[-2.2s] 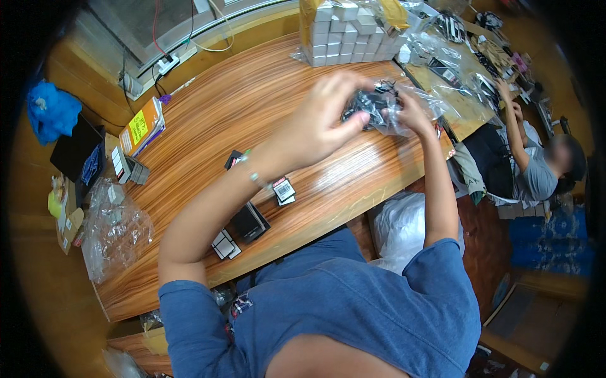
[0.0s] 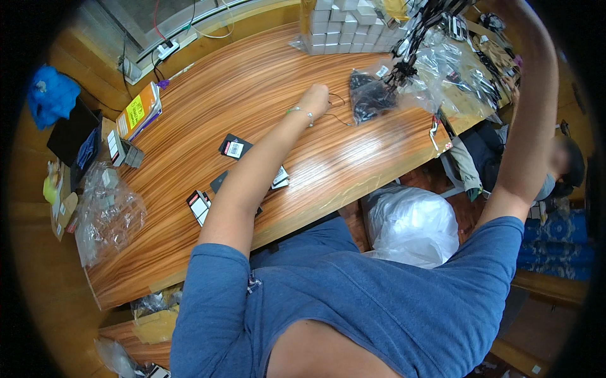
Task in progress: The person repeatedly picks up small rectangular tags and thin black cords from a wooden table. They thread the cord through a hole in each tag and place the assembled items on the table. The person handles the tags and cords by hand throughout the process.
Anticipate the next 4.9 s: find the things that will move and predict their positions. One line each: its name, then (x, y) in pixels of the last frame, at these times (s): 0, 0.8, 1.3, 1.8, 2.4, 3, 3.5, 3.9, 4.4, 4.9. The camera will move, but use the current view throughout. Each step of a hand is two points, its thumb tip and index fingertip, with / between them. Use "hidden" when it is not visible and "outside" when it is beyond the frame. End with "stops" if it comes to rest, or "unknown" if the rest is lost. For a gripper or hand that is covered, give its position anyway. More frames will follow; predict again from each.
large bunch of black cords: (417, 40) (330, 134) stops
small bunch of black cords: hidden (403, 96) (369, 75) hidden hidden hidden hidden hidden hidden hidden
black hang tag with barcode label: (236, 147) (236, 147) (236, 147) (236, 147) (236, 147) (241, 150) (217, 168) (217, 182) (229, 188) (294, 158)
thin black cord with plastic seal: hidden hidden hidden hidden hidden hidden hidden (334, 125) (362, 70) (351, 79)
left hand: (326, 102)/(325, 100) (402, 100)/(404, 82) (376, 76)/(375, 70) (349, 109)/(357, 103) outside/(419, 377) (213, 194)/(219, 186) (206, 166)/(205, 157) (204, 183)/(204, 174) (221, 187)/(222, 178) (298, 152)/(303, 145)
right hand: outside (416, 102)/(418, 90) (400, 101)/(400, 88) (401, 96)/(389, 82) (301, 125)/(300, 121) (241, 150)/(241, 130) (263, 151)/(267, 119) (333, 125)/(337, 121) (369, 60)/(360, 65) (353, 63)/(346, 68)

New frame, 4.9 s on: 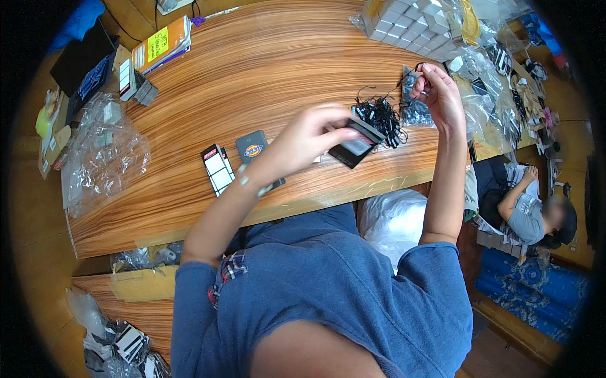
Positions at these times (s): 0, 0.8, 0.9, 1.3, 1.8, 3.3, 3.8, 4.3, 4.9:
black hang tag with barcode label: (355, 143) (392, 110) (388, 105) (322, 120) (260, 141) (288, 109) (299, 101) (250, 83) (284, 144)
thin black cord with plastic seal: (417, 80) (393, 102) (389, 106) (372, 122) (325, 123) (288, 158) (280, 147) (315, 118) (308, 127)
left hand: (353, 135)/(357, 128) (385, 88)/(389, 93) (376, 82)/(381, 84) (302, 99)/(308, 95) (257, 124)/(263, 122) (289, 120)/(286, 113) (292, 118)/(294, 104) (301, 123)/(315, 110) (223, 165)/(209, 143)
right hand: (425, 67)/(416, 68) (395, 102)/(385, 89) (392, 107)/(385, 89) (390, 113)/(386, 96) (331, 100)/(324, 88) (303, 113)/(306, 114) (308, 104)/(308, 89) (338, 84)/(335, 86) (326, 94)/(321, 78)

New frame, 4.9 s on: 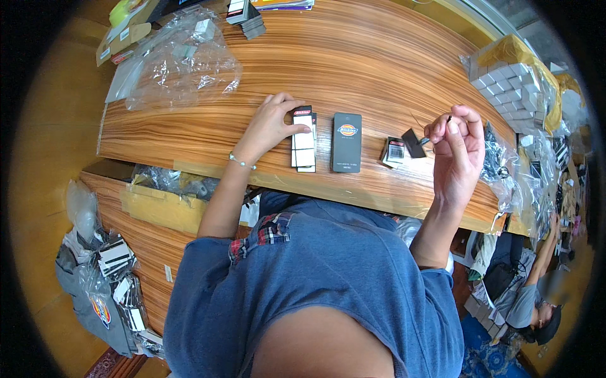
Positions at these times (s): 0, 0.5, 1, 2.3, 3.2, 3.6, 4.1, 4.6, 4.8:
black hang tag with barcode label: (414, 144) (389, 157) (391, 140) (387, 145) (382, 136) (408, 136) (397, 121) (397, 113) (388, 134)
thin black cord with plastic seal: (427, 139) (386, 139) (393, 157) (415, 123) (432, 112) (438, 110) (410, 94) (410, 103) (408, 106)
narrow tag with white stickers: (303, 135) (356, 126) (398, 113) (374, 56) hidden hidden hidden hidden hidden
left hand: (309, 128)/(303, 101) (358, 108)/(354, 96) (393, 121)/(390, 110) (407, 116)/(421, 111) (389, 109)/(402, 116) (405, 127)/(404, 113) (403, 93)/(402, 91) (405, 99)/(399, 98) (401, 99)/(399, 103)
right hand: (454, 123)/(455, 108) (391, 117)/(398, 106) (405, 112)/(414, 104) (430, 106)/(421, 103) (490, 104)/(485, 96) (484, 113)/(482, 94) (427, 107)/(434, 98) (417, 109)/(426, 99) (416, 111)/(423, 102)

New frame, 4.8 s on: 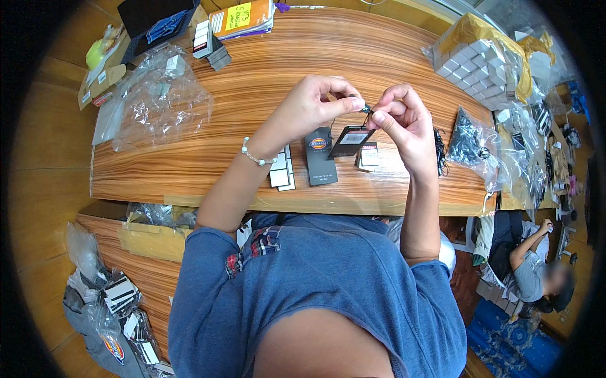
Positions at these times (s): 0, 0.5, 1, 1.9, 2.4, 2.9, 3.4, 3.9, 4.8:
black hang tag with barcode label: (351, 141) (345, 129) (348, 130) (243, 93) (228, 141) (228, 142) (228, 141) (232, 143) (276, 104)
thin black cord with plastic seal: (366, 110) (363, 114) (363, 116) hidden hidden hidden hidden (230, 156) (290, 67)
narrow tag with white stickers: hidden hidden hidden (246, 86) (218, 142) (218, 143) (218, 143) (226, 147) (278, 110)
left hand: (358, 105)/(358, 109) (359, 109)/(359, 114) (360, 112)/(359, 116) (230, 100)/(226, 96) (235, 176)/(230, 177) (237, 178)/(234, 176) (238, 178)/(234, 176) (228, 159)/(226, 158) (285, 102)/(273, 79)
right hand: (374, 113)/(380, 103) (367, 116)/(370, 107) (365, 116)/(367, 107) (389, 121)/(382, 115) (381, 128)/(375, 121) (374, 128)/(367, 123) unknown

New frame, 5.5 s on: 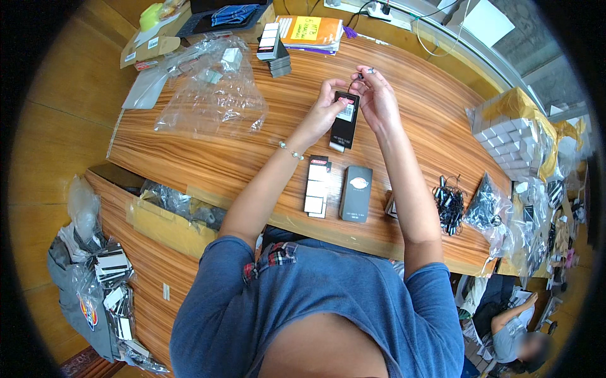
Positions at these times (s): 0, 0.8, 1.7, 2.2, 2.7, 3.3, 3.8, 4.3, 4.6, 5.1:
thin black cord with plastic seal: (361, 76) (349, 83) stops
narrow tag with white stickers: (337, 145) (327, 132) (328, 127) stops
black hang tag with logo: (356, 193) (356, 193) (356, 193) (354, 188) (351, 182) (378, 208) (371, 206) (421, 219) (413, 224) (395, 233)
small barcode tag: (392, 205) (392, 205) (392, 205) (402, 200) (405, 195) (388, 204) (378, 199) (430, 218) (419, 221) (402, 230)
thin black cord with plastic seal: hidden hidden hidden hidden hidden hidden (443, 179) (457, 196) (447, 199) (487, 184)
left hand: (346, 98)/(347, 86) (336, 112)/(339, 98) (335, 115)/(335, 103) (352, 190)/(350, 160) (351, 174)/(346, 154) (379, 198)/(380, 178) (370, 193)/(373, 178) (422, 210)/(432, 207) (418, 216)/(424, 214) (403, 226)/(408, 222)
right hand: (367, 68)/(359, 68) (347, 55)/(347, 59) (383, 114)/(383, 107) (399, 200)/(404, 186) (402, 191)/(409, 186) (398, 196)/(407, 187) (444, 179)/(449, 181) (468, 199)/(468, 196) (455, 199)/(458, 188) (492, 196)/(494, 186)

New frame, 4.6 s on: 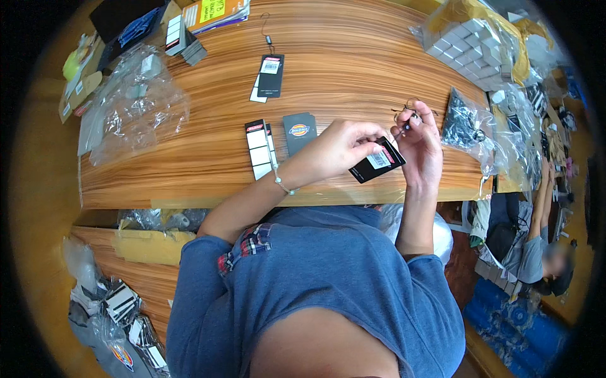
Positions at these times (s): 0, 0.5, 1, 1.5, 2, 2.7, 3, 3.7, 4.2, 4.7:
black hang tag with logo: (377, 161) (361, 176) (349, 120) (349, 110) (361, 97) hidden hidden (340, 93) (337, 73) (367, 122)
small barcode tag: (380, 156) (364, 171) (351, 114) (348, 105) (356, 101) hidden hidden hidden hidden (366, 119)
thin black cord with plastic seal: (408, 123) (452, 95) (404, 120) (346, 143) (342, 141) (333, 164) (332, 165) (329, 162) (328, 160) (389, 102)
left hand: (379, 150)/(386, 146) (366, 166)/(371, 161) (344, 112)/(347, 97) (342, 102)/(348, 86) (347, 108)/(354, 95) (351, 116)/(370, 94) (348, 117)/(366, 97) (352, 121)/(366, 109) (355, 127)/(367, 116) (350, 123)/(363, 111)
right hand: (418, 120)/(419, 107) (462, 107)/(462, 95) (413, 115)/(417, 109) (369, 113)/(373, 112) (368, 108)/(372, 110) (369, 106)/(376, 112) (366, 108)/(370, 112) (375, 110)/(376, 93) (376, 107)/(373, 100) (446, 86)/(442, 83)

